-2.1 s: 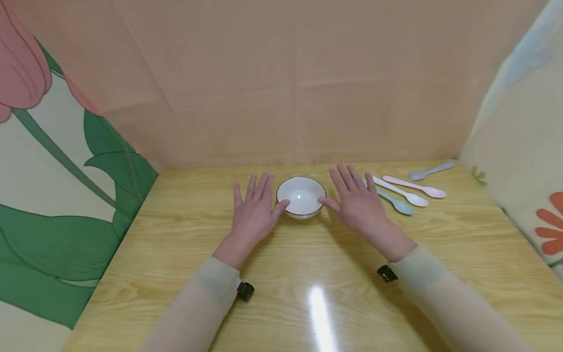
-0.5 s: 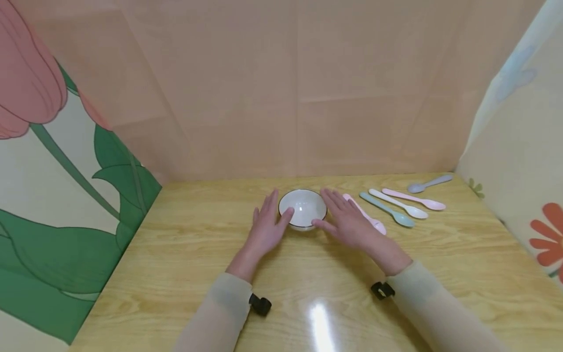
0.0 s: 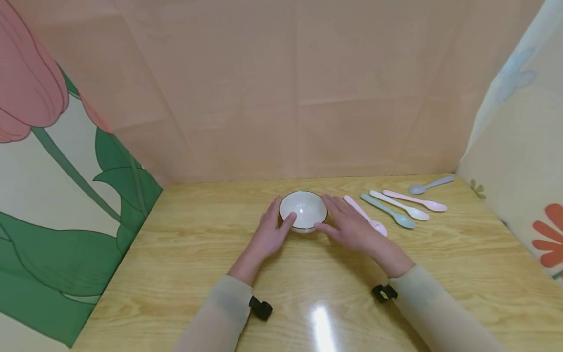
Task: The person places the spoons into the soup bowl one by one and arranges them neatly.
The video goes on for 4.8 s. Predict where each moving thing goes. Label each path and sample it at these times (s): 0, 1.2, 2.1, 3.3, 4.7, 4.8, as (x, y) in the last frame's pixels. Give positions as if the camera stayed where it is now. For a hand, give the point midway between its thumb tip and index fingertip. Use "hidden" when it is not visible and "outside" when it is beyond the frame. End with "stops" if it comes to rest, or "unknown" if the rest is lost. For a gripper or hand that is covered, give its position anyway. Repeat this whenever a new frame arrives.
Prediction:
left hand: (297, 204) (306, 211) stops
right hand: (329, 210) (342, 200) (365, 195) (367, 205) stops

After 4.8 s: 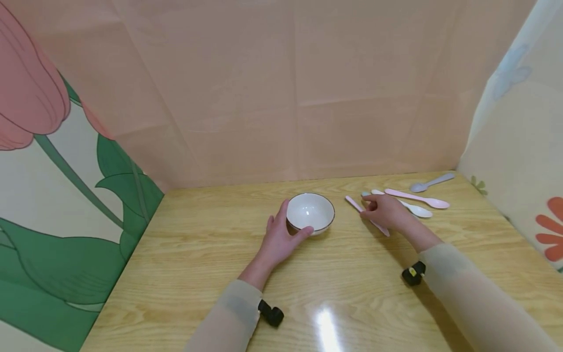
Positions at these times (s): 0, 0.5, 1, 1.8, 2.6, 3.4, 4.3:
pink plastic spoon: (368, 216) (370, 215) (365, 213) (358, 202) (349, 183) (321, 186) (309, 200)
right hand: (372, 206) (374, 204) (370, 201) (368, 183) (363, 164) (332, 166) (317, 182)

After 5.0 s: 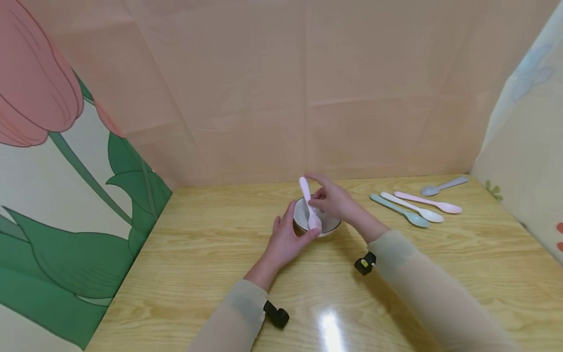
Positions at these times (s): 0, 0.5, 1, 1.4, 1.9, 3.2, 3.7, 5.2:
right hand: (317, 188) (316, 192) (318, 193) (326, 190) (343, 189) (381, 182) (396, 183) (408, 195)

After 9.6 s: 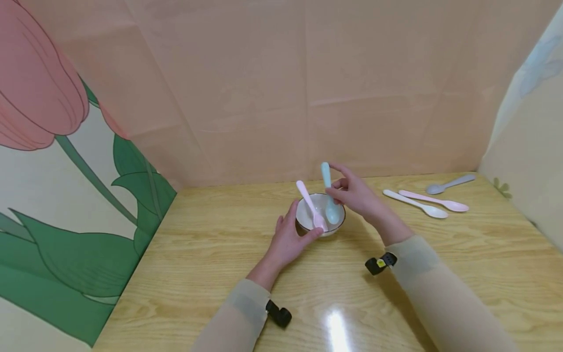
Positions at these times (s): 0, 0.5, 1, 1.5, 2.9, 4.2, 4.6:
teal plastic spoon: (329, 193) (323, 199) (318, 201) (316, 203) stops
right hand: (338, 176) (331, 181) (324, 185) (322, 186) stops

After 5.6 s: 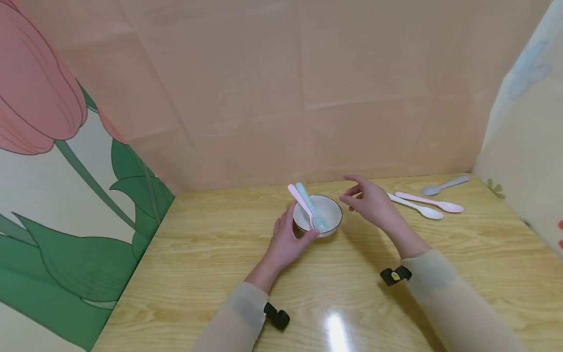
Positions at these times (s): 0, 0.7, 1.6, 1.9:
right hand: (353, 186) (381, 186) (420, 193) (419, 196)

